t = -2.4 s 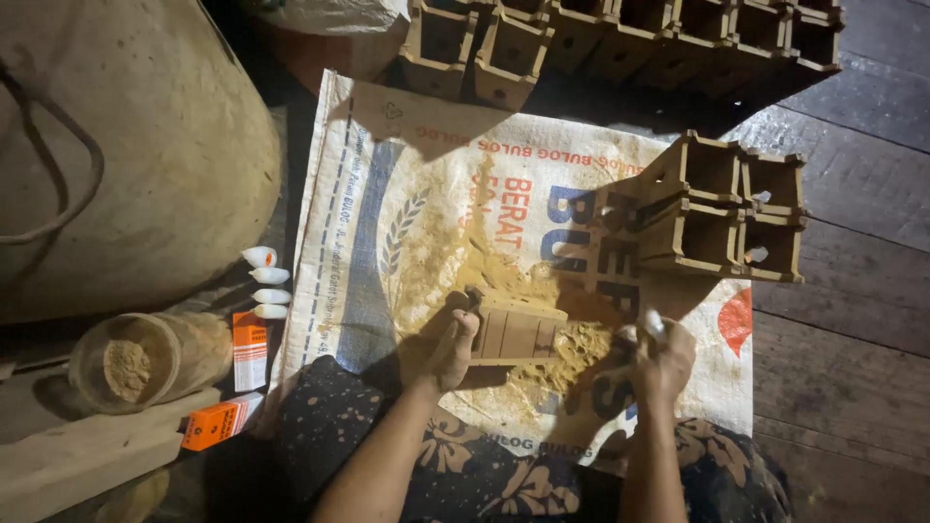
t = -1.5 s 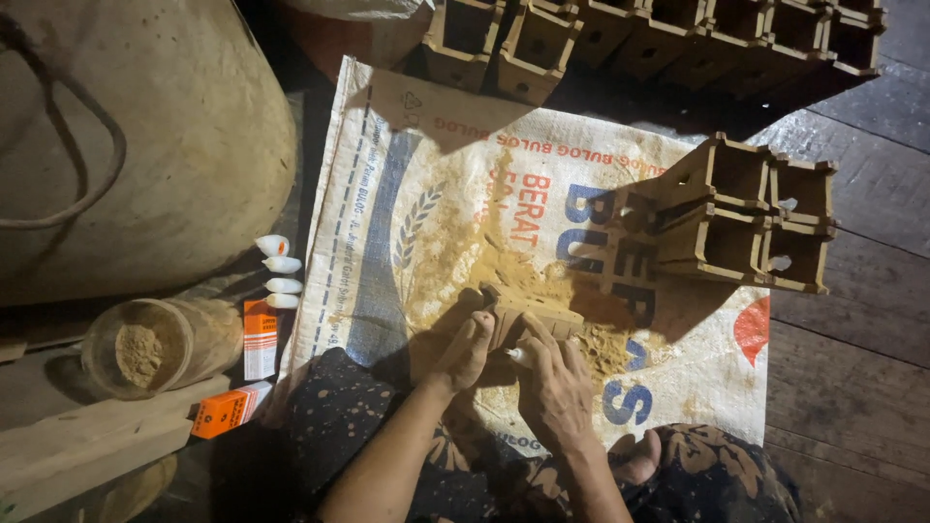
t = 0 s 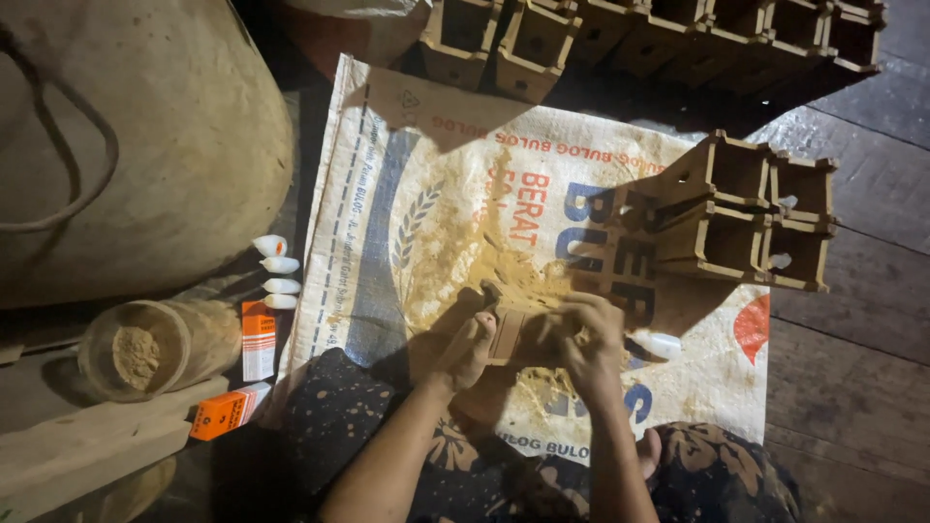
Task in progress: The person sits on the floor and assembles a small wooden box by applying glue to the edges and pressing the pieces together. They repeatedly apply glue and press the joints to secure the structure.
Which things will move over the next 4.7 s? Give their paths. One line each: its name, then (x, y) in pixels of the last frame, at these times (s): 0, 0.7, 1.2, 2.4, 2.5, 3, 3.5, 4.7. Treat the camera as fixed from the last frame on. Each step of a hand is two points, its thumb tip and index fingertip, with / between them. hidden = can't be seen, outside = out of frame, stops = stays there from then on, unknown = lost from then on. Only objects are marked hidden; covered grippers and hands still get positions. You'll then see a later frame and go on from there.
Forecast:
white glue bottle: (657, 344) (657, 344) (657, 344) (657, 344) (657, 344) (657, 344) hidden (597, 382)
left hand: (481, 310)/(503, 316) (480, 315)/(503, 317) (481, 293)/(506, 297) (483, 304)/(496, 303) (489, 301)/(509, 298) (486, 306)/(509, 305) (491, 300)/(511, 308) (484, 313)/(526, 314)
right hand: (556, 327)/(556, 315) (557, 303)/(561, 296) (566, 362)/(568, 350) (542, 317)/(541, 304) (532, 323)/(535, 306) (545, 295)/(543, 284) (630, 334)/(645, 316) (591, 386)/(602, 366)

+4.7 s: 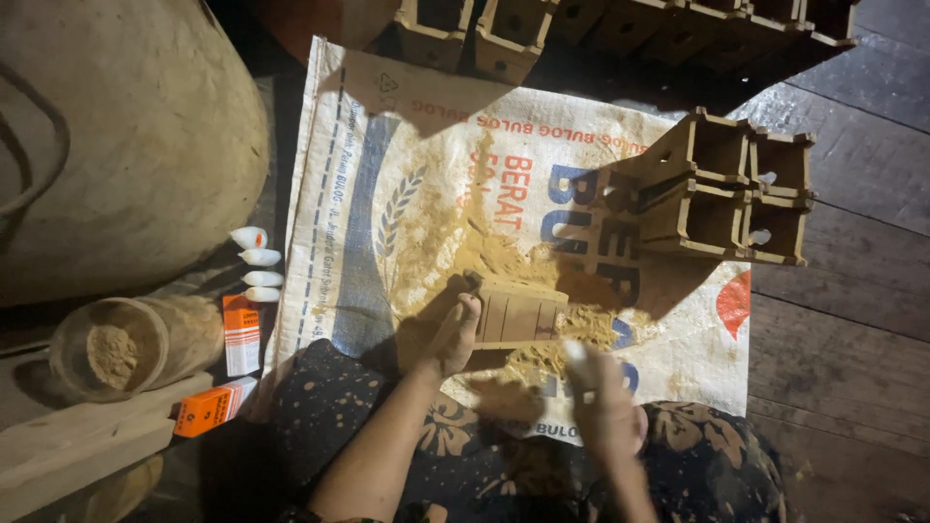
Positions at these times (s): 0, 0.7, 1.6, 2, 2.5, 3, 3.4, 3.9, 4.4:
white glue bottle: (578, 362) (520, 365) (536, 354) (640, 312) (712, 284) (636, 303) (517, 325) (502, 320) (499, 320)
left hand: (463, 298)/(507, 297) (460, 301)/(507, 300) (460, 295)/(506, 295) (462, 293)/(498, 291) (478, 285)/(495, 281) (467, 290)/(501, 284) (456, 301)/(498, 295) (458, 302)/(488, 323) (458, 302)/(500, 315)
right hand: (574, 366)/(584, 346) (522, 381)/(526, 364) (527, 369)/(541, 347) (633, 322)/(633, 290) (717, 293)/(727, 261) (631, 316)/(643, 294) (519, 341)/(528, 315) (508, 330)/(514, 307) (504, 327)/(508, 303)

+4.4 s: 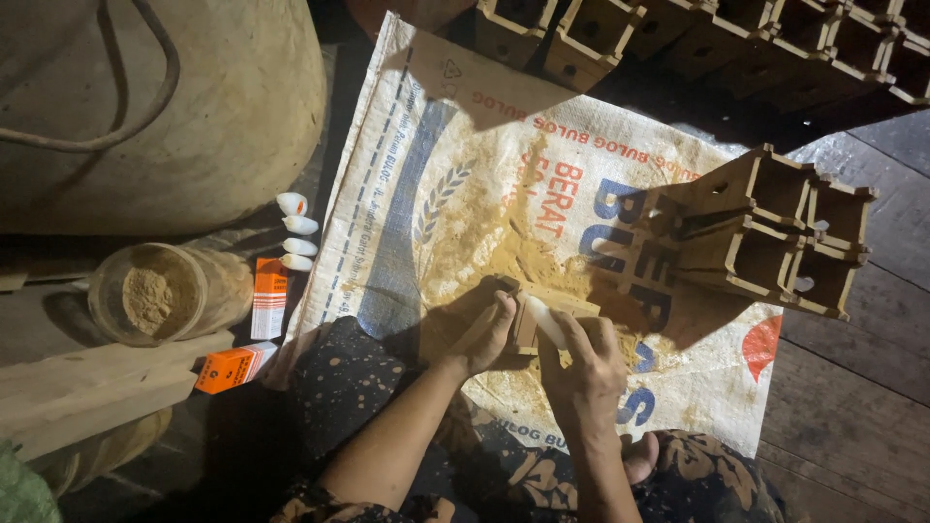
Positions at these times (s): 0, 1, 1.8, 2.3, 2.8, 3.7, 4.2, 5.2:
white glue bottle: (548, 323) (554, 324) (571, 328) (583, 333) (594, 336) (607, 341) (618, 344) (637, 340)
left hand: (503, 298)/(534, 317) (501, 299)/(537, 307) (501, 298)/(539, 292) (502, 297)/(539, 288) (501, 298)/(534, 284) (500, 298)/(539, 293) (501, 299)/(532, 287) (500, 292)/(539, 294)
right hand: (545, 330)/(555, 307) (554, 331)/(562, 310) (569, 337)/(579, 317) (577, 338)/(590, 320) (586, 339)/(599, 324) (601, 341)/(611, 328) (613, 344)/(624, 333) (632, 342)/(647, 342)

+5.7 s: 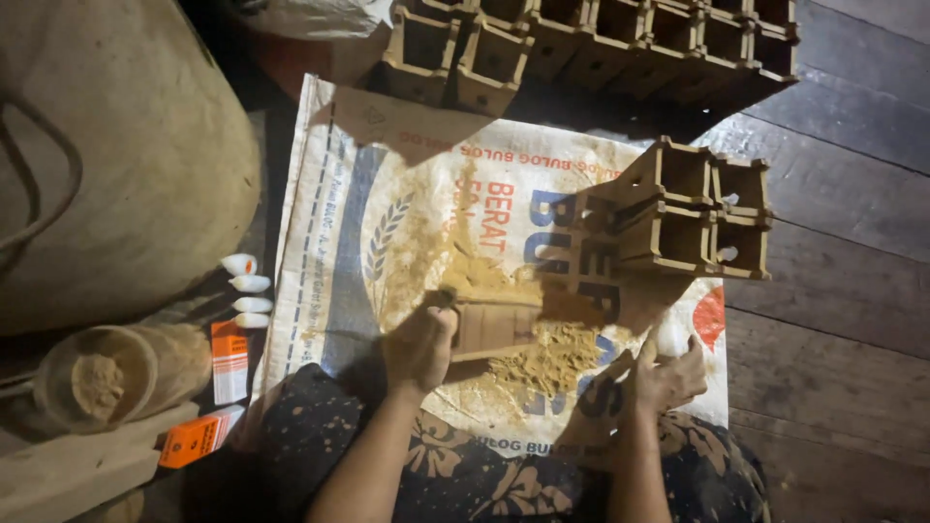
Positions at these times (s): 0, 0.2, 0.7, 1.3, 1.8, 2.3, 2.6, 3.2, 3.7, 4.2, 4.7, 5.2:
small wooden box: (491, 323) (455, 279) (468, 297) (475, 311) (478, 312) (482, 316) (484, 314) (488, 318) (492, 320) (474, 310) stops
white glue bottle: (670, 337) (661, 330) (649, 336) stops
left hand: (458, 313)/(460, 334) (444, 324)/(432, 282) (427, 286)/(444, 309) (421, 299)/(441, 316) (430, 302)/(441, 319) (442, 308)/(450, 313) (441, 313)/(458, 296) (433, 311)/(449, 299) (455, 319)/(462, 309) (438, 301)/(439, 292) (444, 311)/(438, 298) (446, 307)/(445, 301)
right hand: (652, 331)/(692, 332) (638, 338)/(676, 329) (516, 342)/(524, 326) (536, 359)/(534, 358) (540, 354)/(539, 342) (525, 357)/(530, 344) (519, 347)/(531, 333) (509, 356)/(528, 333) (508, 353)/(531, 330) (533, 361)/(533, 355) (517, 340)/(521, 340) (466, 360)/(478, 334)

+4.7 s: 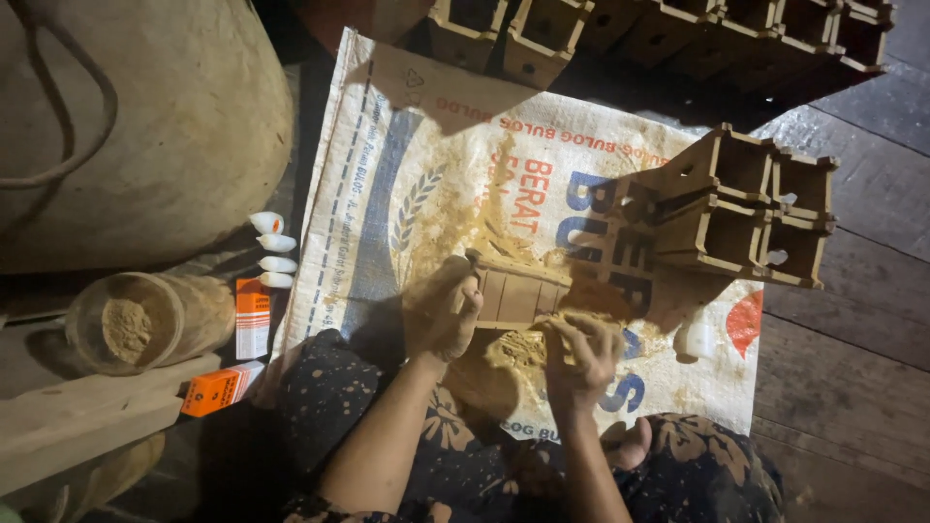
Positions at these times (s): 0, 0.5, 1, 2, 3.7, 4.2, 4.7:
left hand: (486, 287)/(480, 272) (485, 283)/(483, 276) (478, 286)/(489, 274) (475, 288)/(491, 268) (436, 272)/(444, 269) (473, 292)/(504, 263) (479, 288)/(501, 287)
right hand: (553, 324)/(557, 325) (499, 339)/(516, 314) (524, 336)/(543, 309) (557, 339)/(560, 351) (550, 351)/(547, 353) (509, 314)/(504, 310) (492, 340)/(490, 335)

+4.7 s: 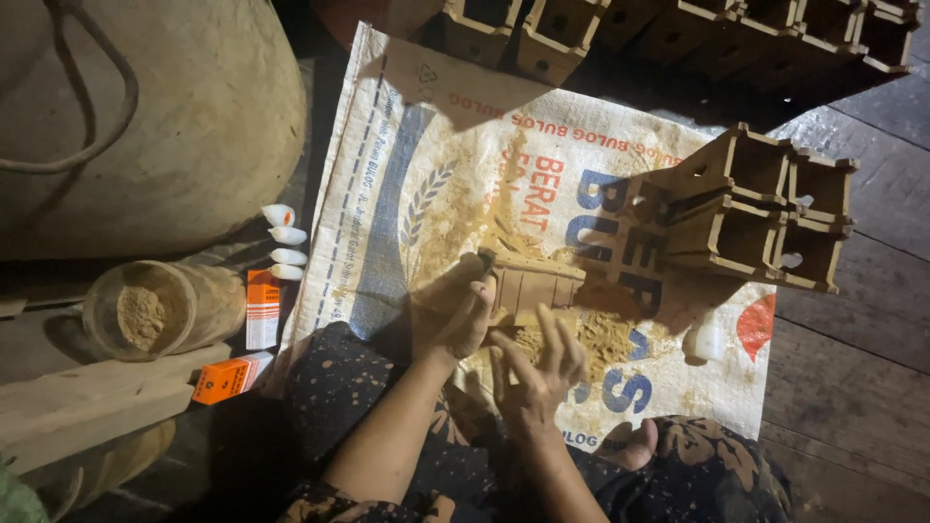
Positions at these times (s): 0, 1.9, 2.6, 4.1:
left hand: (486, 286)/(509, 286) (450, 287)/(450, 264) stops
right hand: (500, 339)/(497, 334) (487, 332)/(491, 320) (478, 333)/(487, 301) (498, 354)/(503, 325)

